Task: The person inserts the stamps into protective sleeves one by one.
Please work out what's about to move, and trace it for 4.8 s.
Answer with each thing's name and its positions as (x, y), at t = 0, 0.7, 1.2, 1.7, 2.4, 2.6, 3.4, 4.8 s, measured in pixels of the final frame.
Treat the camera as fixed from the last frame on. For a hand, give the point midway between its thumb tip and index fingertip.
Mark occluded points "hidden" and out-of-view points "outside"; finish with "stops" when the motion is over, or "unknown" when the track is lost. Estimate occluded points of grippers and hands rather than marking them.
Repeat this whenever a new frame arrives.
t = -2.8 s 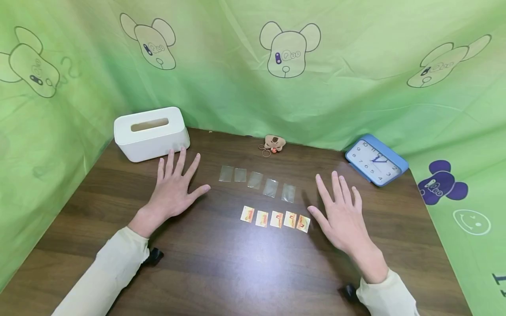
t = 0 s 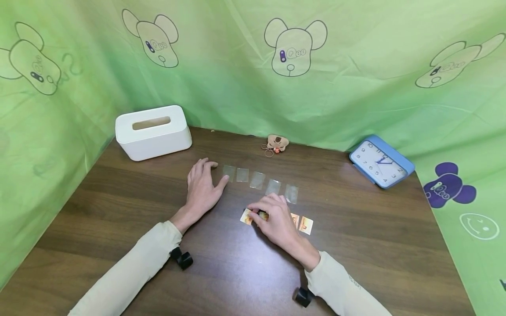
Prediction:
yellow-orange stamp: (247, 217) (248, 211) (255, 210) (258, 206) (263, 201) stops
clear plastic sleeve: (229, 173) (225, 172) (224, 169) (234, 179) (246, 194) (249, 197) (255, 203) (252, 199)
left hand: (224, 171) (225, 176) (224, 175) (236, 184) (247, 196) (249, 199) (251, 205) (254, 199)
right hand: (250, 214) (256, 211) (264, 209) (267, 206) (273, 202) stops

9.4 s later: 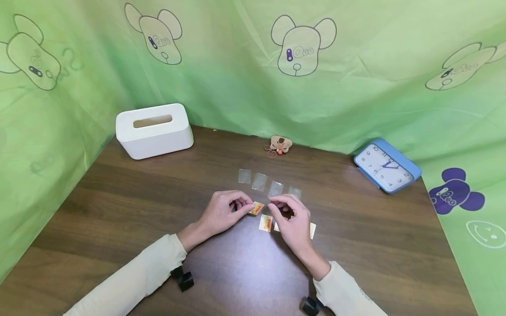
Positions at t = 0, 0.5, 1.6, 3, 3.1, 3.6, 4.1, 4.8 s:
yellow-orange stamp: (256, 208) (246, 196) (226, 178) stops
clear plastic sleeve: (257, 207) (247, 195) (226, 177) stops
left hand: (256, 208) (245, 195) (222, 176) (227, 172) (231, 173) (245, 172) (245, 176) (248, 176)
right hand: (272, 204) (269, 207) (270, 221) (269, 220) (268, 218) (270, 218) stops

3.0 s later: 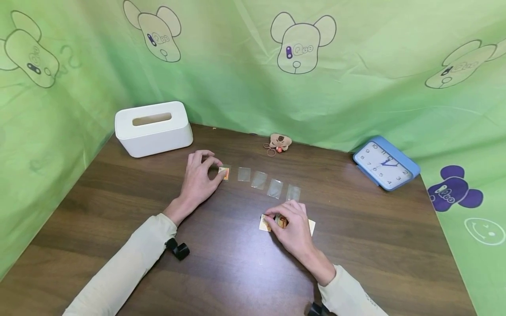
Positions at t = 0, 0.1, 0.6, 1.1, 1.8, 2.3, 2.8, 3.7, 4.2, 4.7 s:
yellow-orange stamp: (265, 223) (265, 222) (262, 220) (262, 219) (264, 217) (266, 214) (268, 211) (272, 204) stops
clear plastic sleeve: (244, 175) (244, 175) (244, 175) (244, 175) (246, 173) (251, 182) (254, 190) (255, 206) stops
left hand: (226, 171) (230, 171) (244, 170) (245, 174) (247, 174) (251, 183) (252, 190) (256, 203) stops
right hand: (268, 218) (267, 216) (269, 216) (270, 215) (273, 214) (276, 211) (278, 208) stops

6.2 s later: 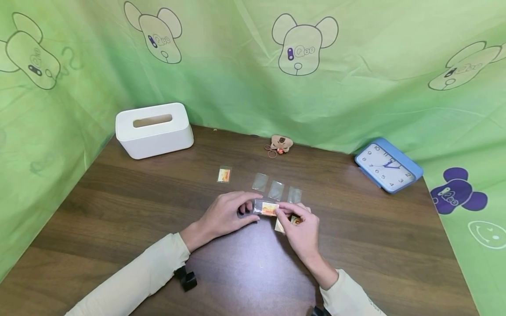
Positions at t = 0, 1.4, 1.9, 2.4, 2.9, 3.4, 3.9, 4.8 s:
yellow-orange stamp: (270, 209) (264, 206) (263, 207) (262, 206) (264, 209) (266, 216) (264, 218) (250, 197)
clear plastic sleeve: (261, 207) (261, 206) (263, 207) (263, 206) (265, 209) (267, 215) (265, 217) (251, 196)
left hand: (264, 210) (262, 208) (264, 210) (263, 209) (266, 214) (265, 214) (265, 217) (250, 197)

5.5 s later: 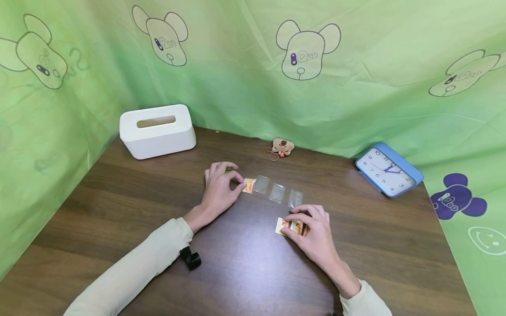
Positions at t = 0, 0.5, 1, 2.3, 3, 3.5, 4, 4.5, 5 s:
yellow-orange stamp: (282, 226) (282, 226) (282, 226) (284, 221) (284, 219) (285, 217) (282, 214) (281, 213) (278, 209)
clear plastic sleeve: (262, 184) (262, 184) (262, 184) (262, 184) (259, 186) (263, 197) (262, 207) (265, 210) (263, 213)
left hand: (247, 184) (244, 180) (244, 178) (267, 181) (264, 188) (266, 198) (263, 199) (261, 211) (262, 212)
right hand: (287, 228) (288, 229) (288, 229) (295, 221) (295, 220) (297, 219) (294, 217) (293, 216) (290, 211)

